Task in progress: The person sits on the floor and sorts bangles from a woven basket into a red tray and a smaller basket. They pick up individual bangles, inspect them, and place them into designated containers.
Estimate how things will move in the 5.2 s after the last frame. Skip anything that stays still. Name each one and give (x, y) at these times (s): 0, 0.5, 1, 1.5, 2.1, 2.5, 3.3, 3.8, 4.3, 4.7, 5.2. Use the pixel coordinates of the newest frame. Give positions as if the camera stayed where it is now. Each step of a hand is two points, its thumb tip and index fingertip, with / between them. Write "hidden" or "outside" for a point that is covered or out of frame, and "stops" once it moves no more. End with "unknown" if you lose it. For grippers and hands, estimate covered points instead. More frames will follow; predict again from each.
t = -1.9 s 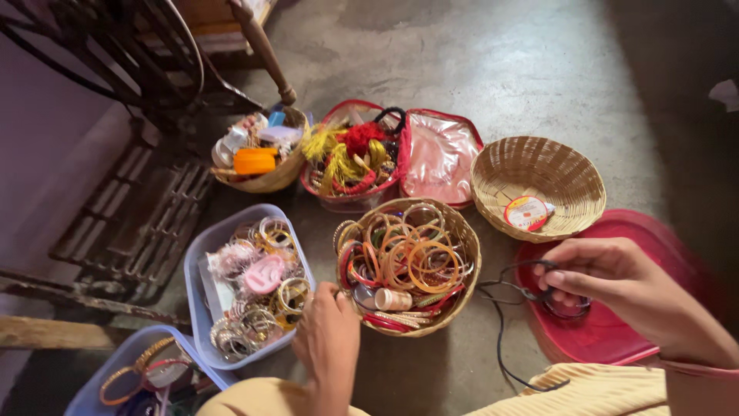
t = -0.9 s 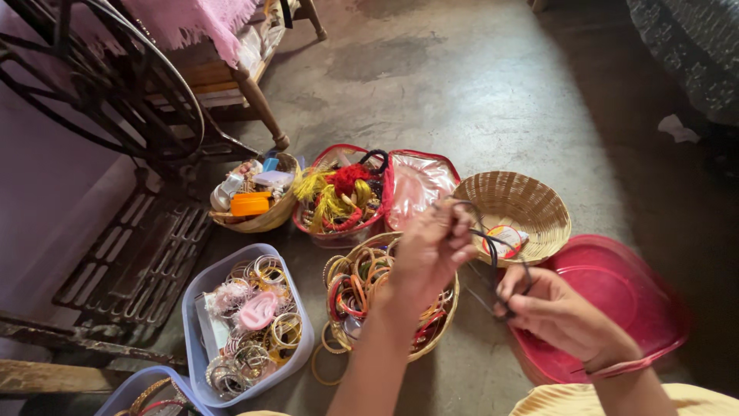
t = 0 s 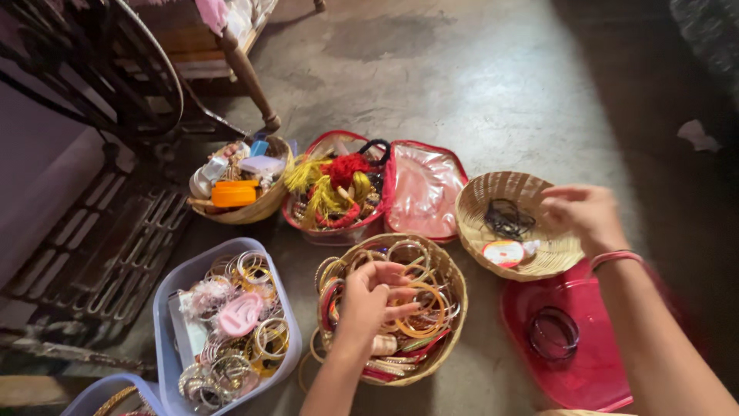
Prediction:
stack of orange bangles: (425, 307) (425, 307) (415, 301) (433, 302) (428, 303) (448, 295) (375, 264) (335, 257) (376, 265) (401, 275) (401, 273)
left hand: (388, 287)/(402, 268) (369, 303)/(364, 284) (372, 293)/(366, 280) (436, 319)/(442, 322) (428, 316)/(440, 312) (430, 323)/(446, 310) (370, 278)/(372, 270) (339, 267)/(340, 262) (379, 280)/(380, 272) (398, 289)/(401, 283) (399, 287)/(400, 283)
right hand: (547, 203)/(546, 194) (426, 307)/(424, 280) (436, 278)/(429, 270) (444, 301)/(434, 273) (423, 344)/(426, 280) (455, 298)/(442, 291) (436, 308)/(430, 297) (392, 292)/(396, 283) (444, 287)/(441, 277) (448, 290)/(453, 275) (439, 303)/(438, 288)

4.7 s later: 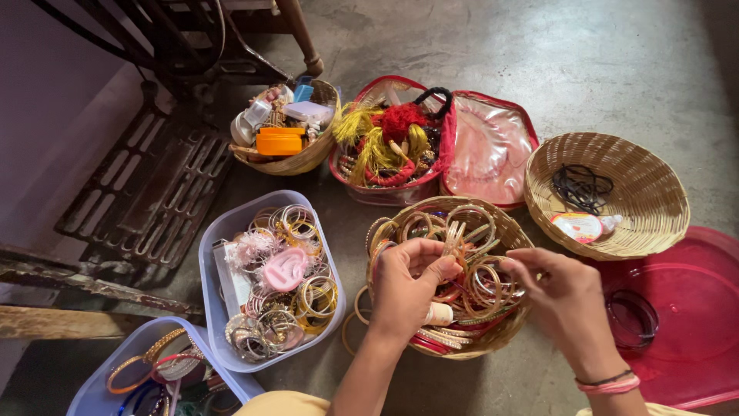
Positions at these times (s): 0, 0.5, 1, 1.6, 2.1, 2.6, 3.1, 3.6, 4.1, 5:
stack of orange bangles: (453, 243) (452, 241) (449, 239) (487, 245) (441, 231) (474, 263) (478, 265) (468, 271) (474, 261) (503, 245)
thin dark bangle: hidden hidden hidden hidden hidden hidden hidden hidden (388, 216) (404, 208)
left hand: (451, 258)/(453, 252) (452, 256)/(453, 252) (449, 256)/(449, 248) (481, 274)/(483, 264) (447, 256)/(446, 246) (474, 275)/(475, 268) (360, 232)/(354, 225) (385, 252)/(384, 250) (400, 238)/(399, 235) (407, 236)/(406, 229)
right hand: (506, 263)/(513, 248) (495, 277)/(494, 260) (489, 275)/(504, 253) (500, 266)/(514, 233) (500, 261)/(500, 248) (472, 304)/(472, 234) (466, 287)/(477, 235) (459, 296)/(468, 239) (462, 284)/(475, 224) (512, 253)/(509, 210)

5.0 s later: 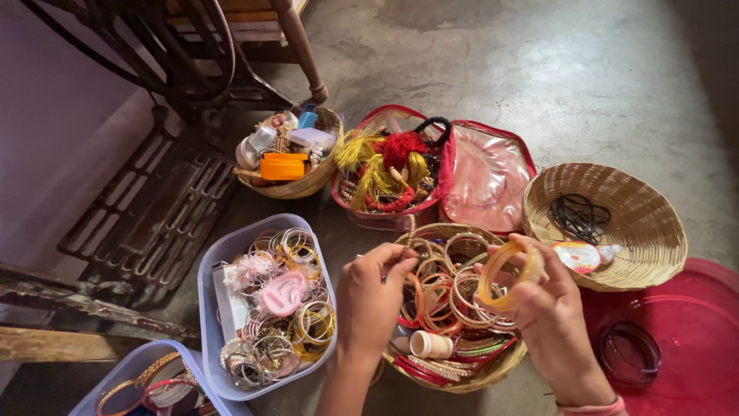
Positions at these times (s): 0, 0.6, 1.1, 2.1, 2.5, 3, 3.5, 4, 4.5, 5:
stack of orange bangles: (509, 275) (513, 271) (443, 242) (413, 251) (463, 285) (497, 289) (509, 289) (500, 299) (476, 276) (483, 279)
brown patterned bangle: hidden hidden hidden (478, 269) (508, 303) (530, 299) (536, 305) (514, 309) (535, 280) (579, 223)
thin dark bangle: (410, 235) hidden hidden (380, 247) stops
left hand: (412, 262)/(411, 255) (439, 270)/(430, 250) (442, 272)/(444, 266) (430, 261)/(433, 265) (469, 290)/(479, 289) (508, 322)/(512, 311) (518, 326)/(521, 314) (471, 288)/(482, 296) (463, 278)/(473, 278) (468, 283)/(476, 285)
right hand: (519, 284)/(515, 238) (552, 260)/(508, 261) (463, 236)/(444, 236) (521, 281)/(500, 277) (557, 308)/(535, 300) (553, 304)/(545, 288) (548, 299)/(537, 292) (550, 312)/(531, 312) (570, 293)/(557, 288) (645, 250)/(643, 237)

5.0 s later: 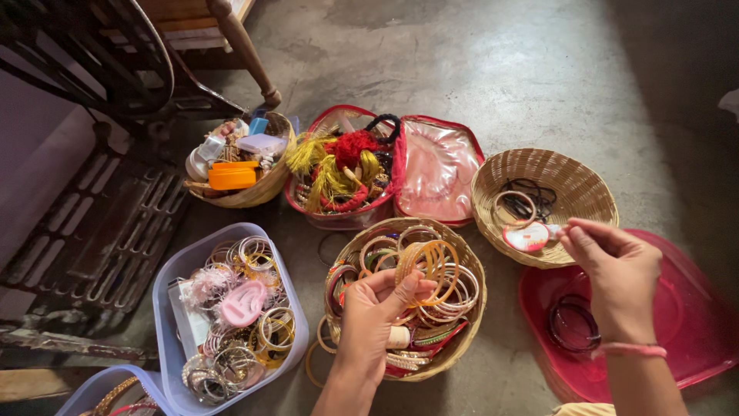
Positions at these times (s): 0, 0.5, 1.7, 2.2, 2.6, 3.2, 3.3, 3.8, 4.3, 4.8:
stack of orange bangles: (428, 272) (452, 291) (472, 273) (455, 270) (440, 265) (450, 277) (449, 276) (436, 277) (418, 268) (463, 275)
yellow bangle: hidden hidden (447, 264) (438, 265) (410, 254) (438, 287) (438, 290) (432, 304) (400, 263) (438, 264)
left hand: (414, 276)/(423, 278) (458, 314)/(464, 307) (448, 297)/(459, 285) (449, 297)/(459, 293) (416, 270)/(425, 276) (413, 281)/(425, 283) (412, 280)/(424, 279) (401, 270)/(407, 266) (434, 287)/(437, 286) (447, 296)/(456, 286)
right hand: (574, 229)/(572, 218) (478, 276)/(474, 246) (487, 269)/(480, 252) (465, 286)/(450, 273) (479, 275)/(464, 266) (503, 277)/(490, 282) (503, 271)/(489, 277) (487, 274)/(483, 265) (468, 295)/(470, 237) (453, 308)/(456, 242)

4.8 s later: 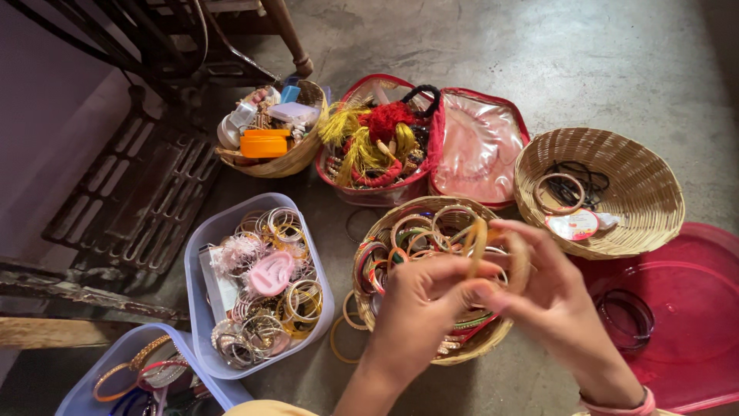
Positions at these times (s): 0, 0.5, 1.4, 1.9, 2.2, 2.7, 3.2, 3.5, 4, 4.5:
stack of orange bangles: (513, 261) (534, 252) (554, 302) (626, 296) (632, 302) (645, 311) stops
yellow bangle: (476, 247) (444, 242) (489, 251) (502, 265) (481, 262) (510, 286) (547, 293) (577, 219) (560, 197) (560, 197)
left hand: (484, 283)/(494, 272) (457, 267)/(461, 259) (464, 266)/(464, 261) (461, 269)/(459, 266) (453, 264)/(456, 260) (459, 272)/(472, 268) (483, 299)/(491, 293) (442, 264)/(442, 249) (408, 266)/(399, 244) (409, 284)/(397, 254)
right hand: (488, 295)/(494, 225) (575, 228)/(496, 250) (534, 321)/(561, 277) (608, 309)/(644, 272) (616, 288)/(657, 259) (496, 267)/(489, 250) (515, 267)/(508, 252) (577, 224)/(575, 208) (521, 231)/(513, 217) (434, 275)/(423, 245)

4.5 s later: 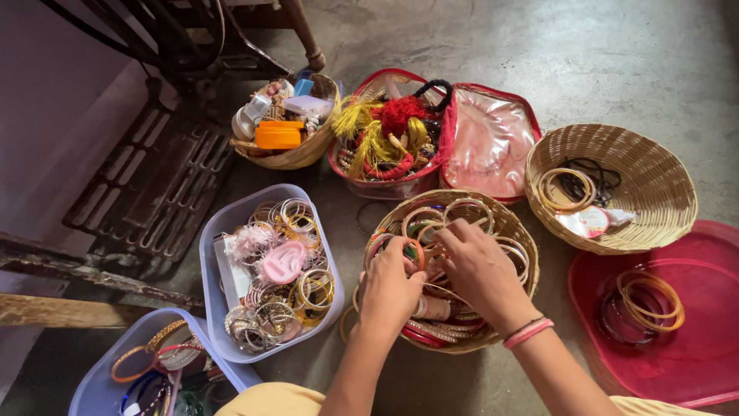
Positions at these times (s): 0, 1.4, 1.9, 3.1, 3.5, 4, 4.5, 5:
cream and gold bangles: hidden (455, 237) (431, 221) (528, 257) (512, 269) (518, 266) (525, 268) (502, 282)
thin orange bangle: hidden (440, 236) (413, 228) (461, 252) (468, 274) (456, 257) (439, 249) hidden
left hand: (422, 275)/(410, 245) (458, 257)/(462, 256) (435, 241)/(440, 239) (469, 258)/(479, 252) (456, 244)/(466, 251) (440, 239)/(448, 231) (444, 260)/(432, 229) (512, 330)/(501, 245)
right hand: (446, 265)/(436, 236) (483, 244)/(493, 217) (462, 274)/(474, 229) (523, 239)/(525, 222) (509, 261)/(500, 241) (513, 248)/(514, 234) (532, 250)/(519, 210) (503, 271)/(478, 219)

